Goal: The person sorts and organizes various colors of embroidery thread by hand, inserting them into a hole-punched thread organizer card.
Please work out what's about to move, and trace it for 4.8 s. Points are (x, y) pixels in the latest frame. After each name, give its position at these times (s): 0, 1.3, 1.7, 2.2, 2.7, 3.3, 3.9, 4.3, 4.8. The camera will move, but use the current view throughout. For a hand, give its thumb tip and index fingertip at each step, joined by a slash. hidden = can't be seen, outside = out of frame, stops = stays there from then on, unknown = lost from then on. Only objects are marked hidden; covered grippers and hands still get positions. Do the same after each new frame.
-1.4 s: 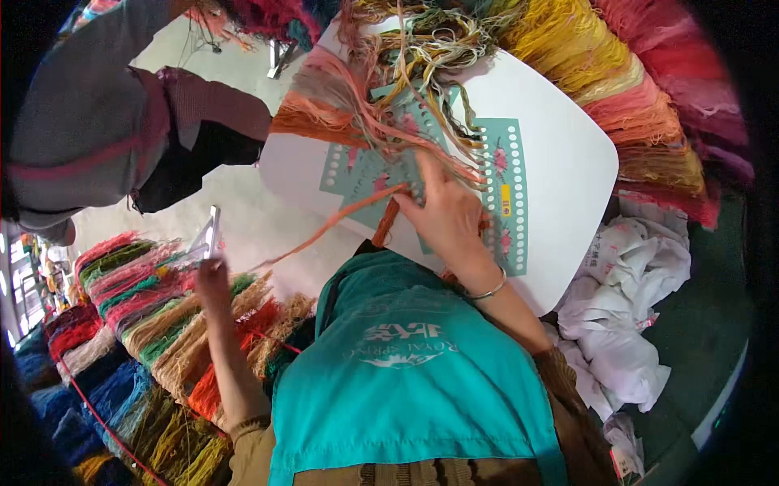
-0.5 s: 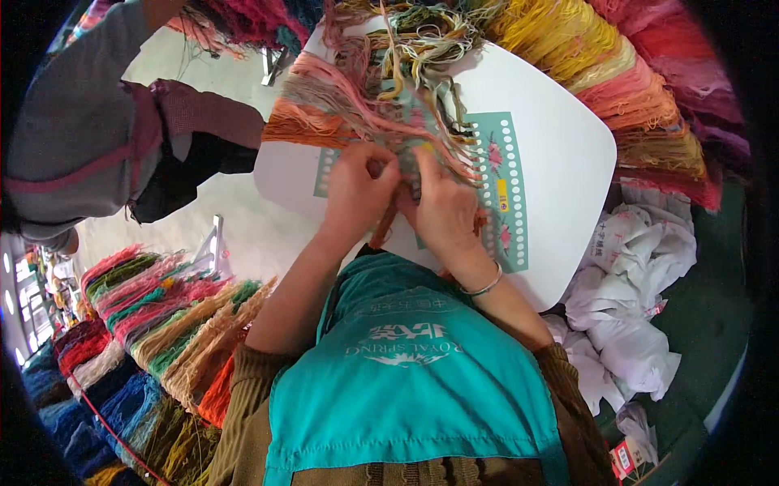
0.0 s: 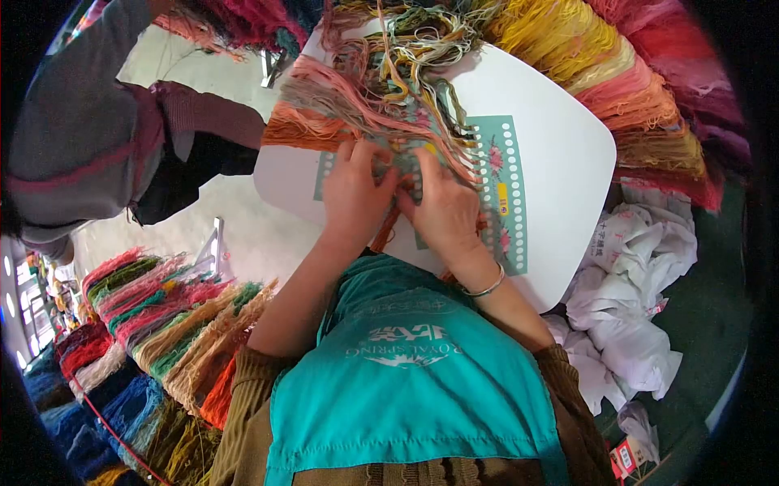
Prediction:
teal hole-punched organizer card: (428, 146) (428, 146) (428, 146) (428, 146) (428, 146) (430, 155) (422, 155) (418, 160) (419, 162)
salmon-orange thread bundle: (389, 221) (353, 250) (353, 250) (353, 250) (395, 206) (388, 222) stops
left hand: (394, 172)/(384, 158) (78, 298)/(82, 293) (126, 319)/(128, 312) (351, 281)/(366, 259) (385, 207)/(383, 183) (401, 170)/(403, 164) (386, 171)/(385, 174) (398, 174)/(406, 180) (377, 163)/(374, 174)
right hand: (403, 191)/(420, 152) (399, 190)/(418, 152) (395, 197)/(408, 162) (342, 318)/(321, 215) (408, 217)/(405, 202) (426, 169)/(428, 168) (412, 172)/(418, 166) (407, 162)/(421, 161) (408, 159)/(424, 154)

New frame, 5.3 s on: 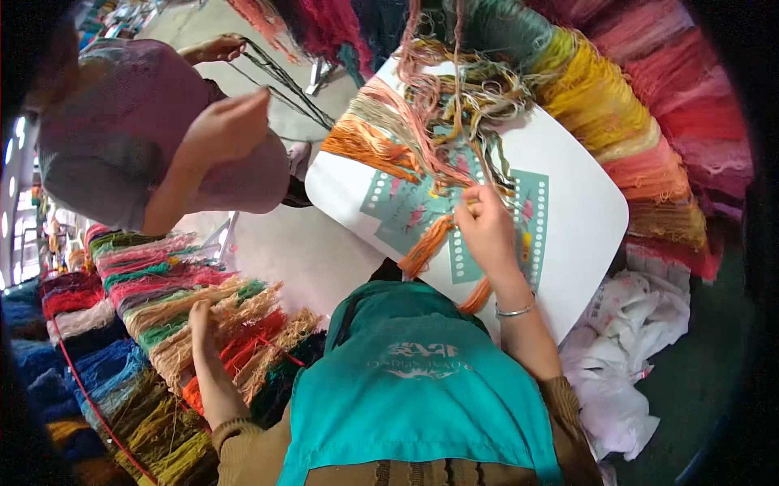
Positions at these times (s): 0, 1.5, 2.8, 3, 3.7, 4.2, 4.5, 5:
black thread strand: hidden (602, 265) (627, 269) (704, 327) (572, 289) stops
left hand: (211, 297)/(214, 305) (524, 241)/(538, 221) (664, 283)/(671, 267) (643, 229)/(639, 223) (515, 252)/(513, 258) (513, 250)/(514, 241) (514, 242)/(516, 237) (504, 234)/(503, 233)

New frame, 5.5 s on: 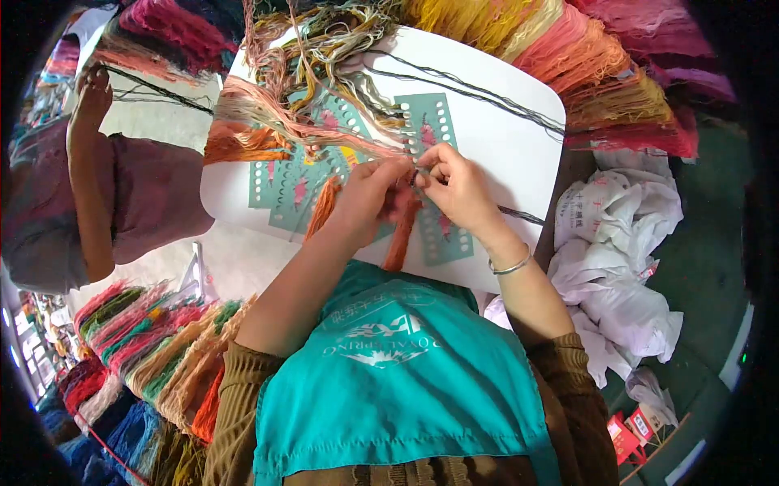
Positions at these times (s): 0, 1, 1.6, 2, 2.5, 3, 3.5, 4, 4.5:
teal hole-punched organizer card: (348, 158) (348, 158) (348, 158) (348, 158) (348, 158) (348, 158) (335, 165) stops
teal hole-punched organizer card: (435, 176) (436, 179) (418, 180) stops
black thread strand: (506, 211) (358, 186) (343, 216) stops
black thread strand: (481, 95) (481, 95) (479, 92) (502, 102) (506, 205) (450, 202) (440, 190) (437, 191) (454, 192)
left hand: (405, 166)/(412, 179) (273, 196)/(269, 212) (260, 248)/(262, 239) (312, 207)/(307, 171) (486, 264)/(486, 265) (328, 198)/(342, 197) (318, 171)/(323, 164) (293, 176)/(297, 174) (327, 166)/(326, 175)
right hand: (415, 178)/(426, 165) (431, 170)/(435, 156) (376, 74)/(383, 68) (421, 101)/(422, 103) (462, 283)/(464, 188) (350, 187)/(349, 181) (333, 157)/(335, 153) (324, 167)/(333, 151) (326, 154)/(335, 146)

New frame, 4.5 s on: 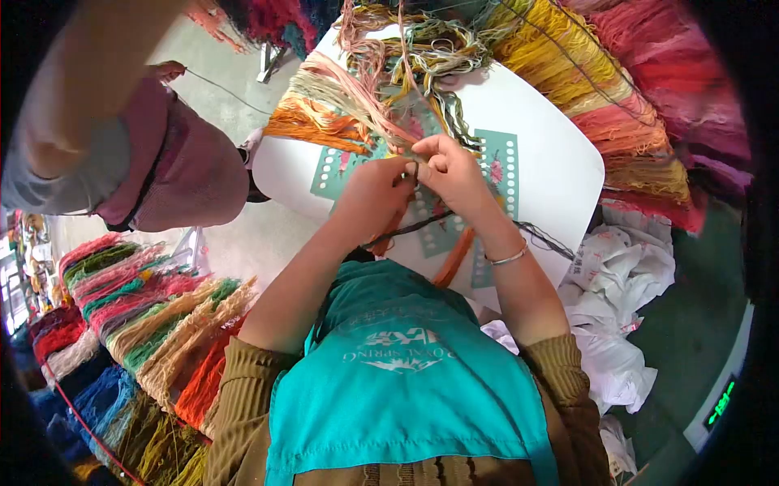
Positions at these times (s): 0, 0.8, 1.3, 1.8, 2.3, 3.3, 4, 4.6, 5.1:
teal organizer card with pink and beige threads: (382, 151) (382, 151) (382, 151) (386, 162) (391, 170) (384, 175) stops
teal hole-punched organizer card: (425, 180) (428, 179) (468, 172) (482, 196) stops
black thread strand: (526, 228) (358, 194) hidden hidden hidden hidden hidden hidden hidden
orange thread bundle: hidden hidden hidden (316, 133) (313, 149) (309, 146) (321, 145) (314, 144) (313, 145)
left hand: (413, 174)/(405, 182) (301, 243)/(301, 221) (450, 164)/(453, 156) (343, 151)/(348, 141) (367, 170)/(365, 165) (360, 152)/(356, 154) (366, 148)/(362, 153) (367, 146)/(366, 153) (344, 150)/(344, 145)
right hand: (413, 162)/(419, 157) (432, 171)/(429, 160) (463, 172)/(465, 158) (404, 168)/(409, 157) (396, 176)/(402, 156) (375, 181)/(411, 134) (378, 187)/(411, 135) stops

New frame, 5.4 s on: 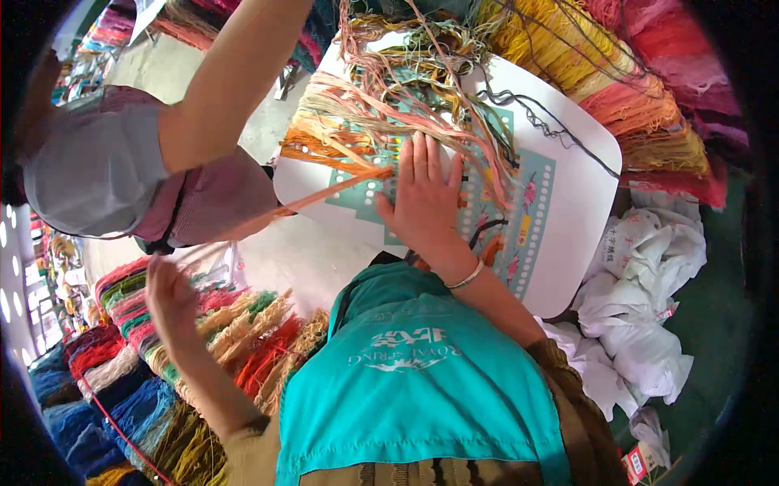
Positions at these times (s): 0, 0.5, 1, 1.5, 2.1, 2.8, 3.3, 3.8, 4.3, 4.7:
orange thread bundle: (298, 204) (335, 164) (316, 159) (316, 158) (351, 165) (337, 165) (317, 166) stops
left hand: (161, 268)/(161, 255) (177, 296)/(182, 297) (379, 161)/(374, 159) (379, 158)/(374, 156) (352, 145)/(356, 157) (353, 149)/(358, 152) (91, 341)/(92, 339) (272, 259)/(266, 241) (318, 225)/(312, 209) (352, 185)/(361, 176)

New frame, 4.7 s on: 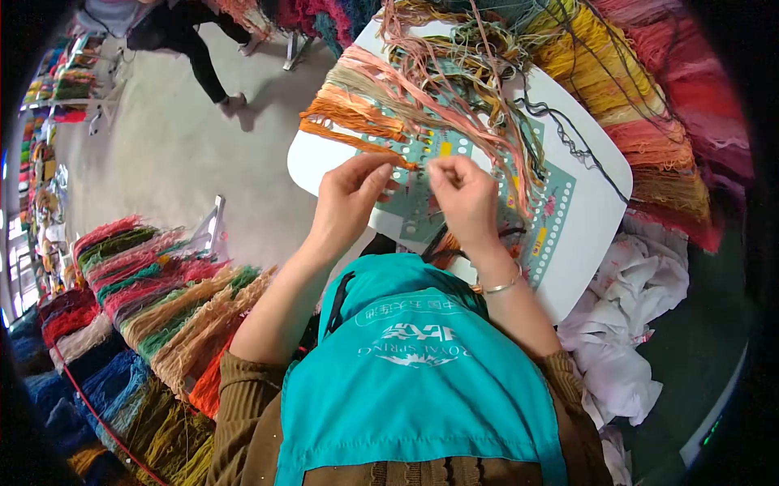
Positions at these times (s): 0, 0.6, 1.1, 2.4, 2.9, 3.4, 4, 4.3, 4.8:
teal organizer card with pink and beige threads: (441, 154) (444, 142) (444, 138) (335, 79) (325, 73) (297, 80) (326, 87) (328, 105) (357, 132)
orange thread bundle: (355, 142) (355, 142) (333, 128) (216, 123) (362, 120) (309, 113) (252, 110) (263, 111) (287, 112)
left hand: (388, 170)/(395, 161) (416, 156)/(419, 152) (402, 153)/(401, 150) (154, 135)/(165, 125) (323, 103)/(322, 87) (364, 157)/(370, 147) (154, 106)/(164, 93) (268, 107)/(277, 106) (335, 156)/(334, 162)
right hand: (429, 175)/(430, 172) (435, 160)/(437, 160) (427, 161)/(436, 158) (433, 161)/(444, 154) (433, 161)/(442, 155) (397, 141)/(390, 128) (410, 119)/(408, 126) (424, 114)/(423, 125) (453, 129)/(431, 121)

